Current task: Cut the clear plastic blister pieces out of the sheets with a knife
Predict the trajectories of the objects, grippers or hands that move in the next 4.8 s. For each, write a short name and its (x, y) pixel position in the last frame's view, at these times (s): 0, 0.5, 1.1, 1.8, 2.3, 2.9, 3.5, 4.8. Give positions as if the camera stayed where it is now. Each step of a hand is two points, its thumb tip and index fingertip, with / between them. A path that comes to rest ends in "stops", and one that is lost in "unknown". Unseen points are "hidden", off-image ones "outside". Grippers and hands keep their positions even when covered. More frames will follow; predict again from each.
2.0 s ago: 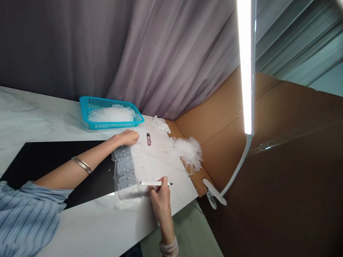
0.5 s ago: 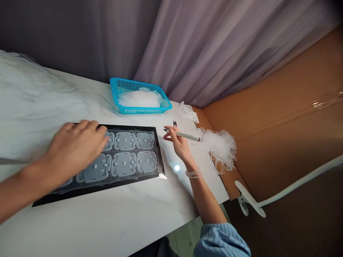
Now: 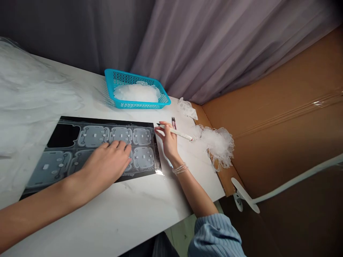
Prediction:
white craft knife: (177, 133) (169, 139) (167, 153) (163, 173) (160, 169) (184, 117) (182, 121) (163, 133)
clear plastic blister piece: (142, 136) (142, 136) (142, 136) (142, 136) (142, 136) (163, 124) (151, 130) (141, 141)
left hand: (129, 156)/(127, 152) (143, 165)/(144, 149) (147, 180)/(143, 158) (144, 180)/(142, 159) (143, 179)/(141, 158) (142, 178)/(145, 158) (141, 125)/(150, 145) (151, 145)/(146, 142)
right hand: (167, 123)/(161, 122) (150, 142)/(147, 143) (147, 154)/(142, 155) (147, 160)/(142, 158) (145, 158)/(135, 155) (173, 117)/(172, 116) (161, 125)/(158, 125) (150, 140)/(149, 144)

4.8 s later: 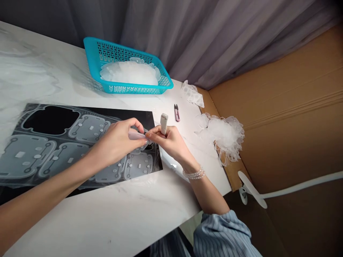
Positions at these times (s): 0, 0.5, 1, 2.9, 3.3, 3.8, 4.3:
white craft knife: (163, 125) (158, 151) (164, 131) hidden (162, 134) (157, 131) (141, 143)
clear plastic blister sheet: (83, 146) (81, 146) (82, 145) (87, 152) (83, 145) (74, 150) (72, 149)
clear plastic blister piece: (137, 134) (134, 147) (136, 151) hidden hidden hidden hidden
left hand: (149, 140)/(143, 136) (148, 146)/(143, 150) (151, 151)/(149, 152) (78, 106)/(93, 115) (115, 173)/(117, 152) (119, 175)/(118, 153) (119, 176)/(120, 153)
right hand: (147, 134)/(147, 139) (146, 138)/(149, 142) (157, 123)/(155, 121) unknown

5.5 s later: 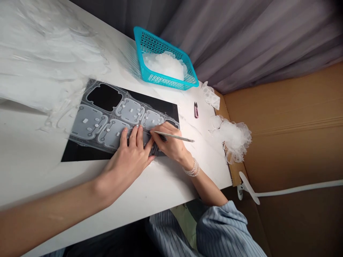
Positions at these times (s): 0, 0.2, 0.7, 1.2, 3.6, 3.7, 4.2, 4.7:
white craft knife: (174, 136) (174, 140) (161, 155) (208, 95) (176, 103) (181, 101) (180, 109) (246, 146)
clear plastic blister sheet: (122, 123) (122, 123) (122, 123) (126, 123) (135, 126) (137, 125) (148, 122) (148, 122)
clear plastic blister piece: (152, 120) (152, 120) (152, 120) (171, 106) (148, 121) (140, 114) (150, 109) (164, 122)
left hand: (150, 154)/(151, 135) (150, 154)/(151, 135) (149, 154)/(149, 136) (149, 155)/(154, 135) (154, 115)/(151, 115) (149, 105)/(146, 105) (159, 100)/(157, 98) (168, 97)/(165, 96)
right hand: (154, 131)/(151, 135) (155, 133)/(151, 135) (152, 137)/(143, 132) (179, 100)/(176, 100) (162, 108)/(175, 109) (166, 105)/(177, 107) (176, 96)/(188, 103) (194, 100)/(216, 118)

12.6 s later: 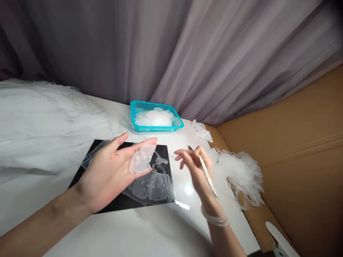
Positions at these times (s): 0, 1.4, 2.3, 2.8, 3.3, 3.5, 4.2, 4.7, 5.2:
white craft knife: (206, 173) (211, 156) (156, 106) (171, 176) (186, 168) (178, 149) (152, 160) (151, 173) (143, 191)
clear plastic blister sheet: (142, 182) (142, 182) (133, 171) (132, 172) (126, 171) (124, 171) (119, 170) stops
clear plastic blister piece: (142, 159) (161, 162) hidden hidden hidden hidden hidden hidden hidden
left hand: (133, 136)/(157, 139) (149, 151)/(150, 145) (130, 136)/(135, 139) (124, 153)/(122, 149) unknown
right hand: (183, 151)/(192, 159) (178, 161)/(190, 169) (162, 107)/(166, 110) (167, 172)/(173, 170) (182, 164)/(184, 168) (160, 152)/(156, 157) (132, 165)/(130, 166) (134, 170)/(131, 171) (133, 173)/(125, 168)

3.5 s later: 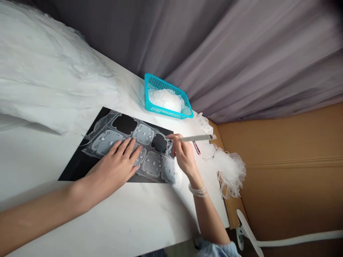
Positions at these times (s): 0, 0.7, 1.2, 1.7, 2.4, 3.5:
white craft knife: (193, 138) (164, 143) (159, 154) (150, 169) (182, 116) (183, 133)
clear plastic blister piece: (144, 133) (144, 133) (144, 133) (144, 133) (157, 128) (138, 149)
left hand: (136, 163)/(140, 147) (141, 166)/(142, 147) (141, 167)/(141, 149) (139, 168)/(140, 150) (140, 169)/(145, 147) (141, 143)/(151, 136)
right hand: (174, 136)/(166, 140) (143, 143)/(139, 143) (144, 148)/(138, 148) (141, 150)/(133, 144) (167, 114)/(165, 115) (161, 133)/(156, 133)

